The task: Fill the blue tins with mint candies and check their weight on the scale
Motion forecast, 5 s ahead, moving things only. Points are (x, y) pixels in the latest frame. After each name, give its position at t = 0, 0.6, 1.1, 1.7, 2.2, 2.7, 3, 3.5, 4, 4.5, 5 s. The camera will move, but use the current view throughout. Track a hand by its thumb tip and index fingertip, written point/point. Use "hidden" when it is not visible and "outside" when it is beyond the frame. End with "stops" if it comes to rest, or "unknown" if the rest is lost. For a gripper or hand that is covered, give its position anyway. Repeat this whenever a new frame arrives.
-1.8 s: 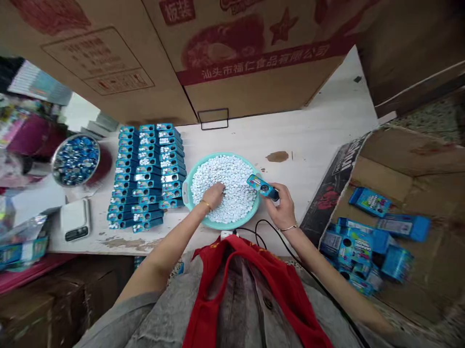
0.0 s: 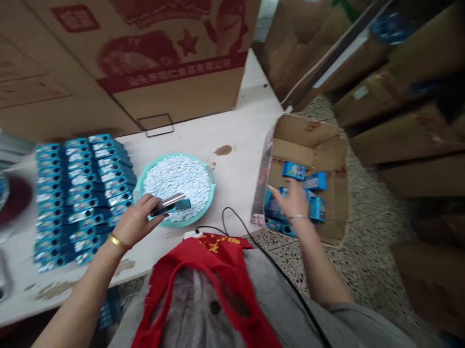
metal scoop: (169, 201) (131, 228) (113, 228) (182, 201) (176, 197) (173, 191) (175, 192) (178, 193) (175, 196) (180, 190) (174, 198)
blue candy tin: (177, 205) (130, 237) (121, 229) stops
blue candy tin: hidden hidden (212, 242) (221, 199) (209, 184) (190, 192) (190, 192) (204, 183) (200, 186) (191, 191) (206, 182)
left hand: (169, 213)/(165, 207) (126, 244)/(123, 238) (111, 240)/(115, 231) (183, 207)/(185, 203) (168, 205)/(169, 199) (163, 201)/(167, 195) (162, 196)/(167, 197) (177, 202)/(182, 199) (166, 204)/(169, 197) (168, 196)/(173, 195) (170, 205)/(173, 202)

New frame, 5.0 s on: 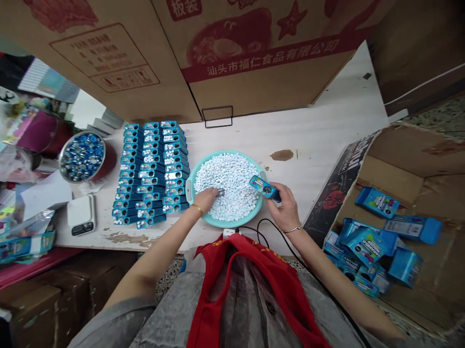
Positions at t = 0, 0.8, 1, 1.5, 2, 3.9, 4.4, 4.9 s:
metal scoop: (220, 191) (236, 194) (243, 192) (211, 191) (237, 192) (176, 218) (194, 213) (229, 192)
blue candy tin: (264, 188) (252, 190) (249, 194) (259, 189) (269, 189) (175, 226) (171, 218) (171, 218)
blue candy tin: hidden hidden hidden hidden hidden hidden (361, 230) (319, 198)
left hand: (215, 197)/(218, 195) (224, 199)/(227, 193) (228, 195)/(236, 187) (202, 194)/(205, 193) (227, 198)/(230, 193) (171, 231)/(169, 225) (187, 224)/(189, 219) (229, 199)/(230, 196)
right hand: (268, 198)/(268, 185) (259, 200)/(255, 187) (254, 202)/(249, 189) (263, 199)/(262, 186) (269, 197)/(273, 186) unknown

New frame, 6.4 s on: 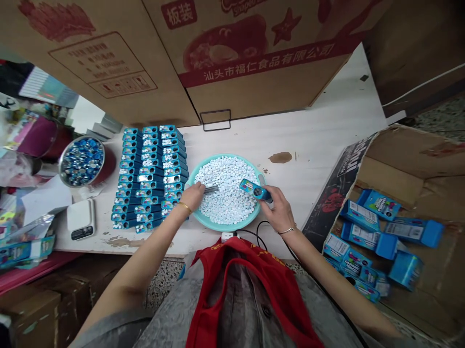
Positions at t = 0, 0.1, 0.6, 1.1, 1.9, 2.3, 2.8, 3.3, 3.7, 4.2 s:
metal scoop: (211, 189) (219, 186) (226, 192) (240, 193) (226, 196) (231, 194) (246, 196) (226, 190) (224, 186) (227, 192)
blue candy tin: (255, 189) (259, 189) (262, 190) (247, 196) (264, 189) (259, 192) (252, 198) (247, 196) (262, 190) (262, 191)
left hand: (204, 193)/(207, 192) (215, 194)/(218, 192) (220, 197)/(221, 192) (227, 197)/(229, 197) (227, 200)/(230, 197) (222, 200)/(225, 194) (233, 200)/(235, 198) (211, 195)/(216, 189) (221, 194)/(226, 189) (220, 198)/(223, 192)
right hand: (262, 200)/(261, 188) (265, 199)/(265, 188) (267, 199)/(267, 187) (255, 202)/(250, 191) (269, 199)/(270, 188) (266, 201)/(263, 189) (254, 203)/(250, 192) (255, 203)/(250, 191) (267, 200)/(268, 188) (266, 200)/(266, 188)

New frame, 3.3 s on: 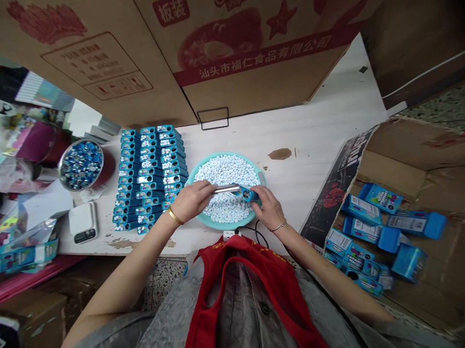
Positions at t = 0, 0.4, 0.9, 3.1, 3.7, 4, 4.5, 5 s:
metal scoop: (226, 189) (224, 184) (227, 191) (186, 123) (220, 197) (224, 192) (231, 192) (238, 192)
blue candy tin: (247, 194) (261, 188) (261, 188) (188, 128) (186, 132) stops
blue candy tin: hidden hidden hidden (330, 179) (269, 207) (264, 197) (254, 191) (243, 191)
left hand: (211, 194)/(216, 188) (221, 192)/(226, 187) (220, 197)/(222, 190) (188, 134)/(185, 128) (220, 202)/(222, 199) (226, 196)/(227, 191) (221, 201)/(223, 194) (225, 196)/(226, 197)
right hand: (255, 201)/(250, 189) (267, 197)/(268, 186) (266, 197)/(266, 185) (328, 177)/(328, 165) (273, 204)/(276, 187) (265, 196)/(271, 187) (256, 197)/(253, 186) (249, 199)/(242, 188)

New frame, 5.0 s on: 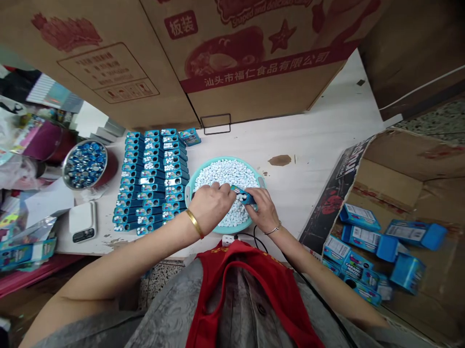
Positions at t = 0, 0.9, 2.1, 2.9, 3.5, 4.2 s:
metal scoop: (238, 195) (223, 195) (216, 198) (231, 195) (210, 194) (229, 197)
blue candy tin: (243, 195) (262, 193) (259, 191) (244, 195) (253, 191) (258, 192)
left hand: (226, 199)/(226, 200) (219, 200)/(225, 194) (211, 203)/(216, 201) (220, 202)/(224, 199) (202, 199)/(206, 198) (219, 205)/(222, 198)
right hand: (249, 203)/(242, 191) (261, 199)/(264, 189) (262, 199)/(263, 188) (254, 202)/(247, 190) (259, 199)/(257, 188) (261, 200)/(261, 189)

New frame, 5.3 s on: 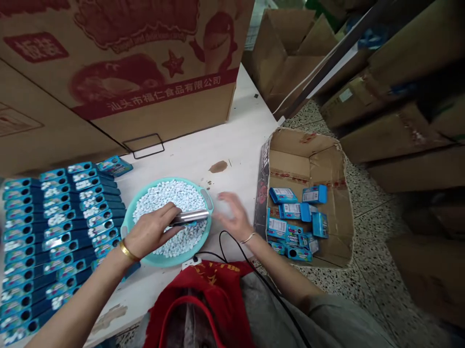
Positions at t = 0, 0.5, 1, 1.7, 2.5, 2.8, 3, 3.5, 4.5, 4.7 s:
metal scoop: (191, 216) (130, 169) (126, 168) (177, 226) (167, 234) (169, 237) (174, 235) (154, 220) (172, 234) (178, 231)
blue candy tin: (182, 222) (135, 180) (125, 177) stops
blue candy tin: (283, 195) (273, 192) (287, 192) (237, 275) (199, 217) (186, 224) (187, 228) (197, 238) (193, 224) (192, 226)
left hand: (180, 225)/(179, 218) (125, 181)/(120, 176) (136, 186)/(138, 182) (178, 229)/(178, 224) (159, 245)/(159, 235) (160, 249)/(161, 240) (157, 246)/(164, 242) (146, 228)/(153, 226) (160, 246)/(167, 237) (158, 247)/(172, 228)
right hand: (216, 210)/(219, 196) (262, 187)/(273, 189) (282, 186)/(290, 180) (264, 299)/(226, 259) (198, 224)/(198, 214) (191, 230)/(184, 224) (188, 233)/(181, 226) (193, 251)/(194, 235) (198, 232)/(189, 222) (194, 235)/(183, 225)

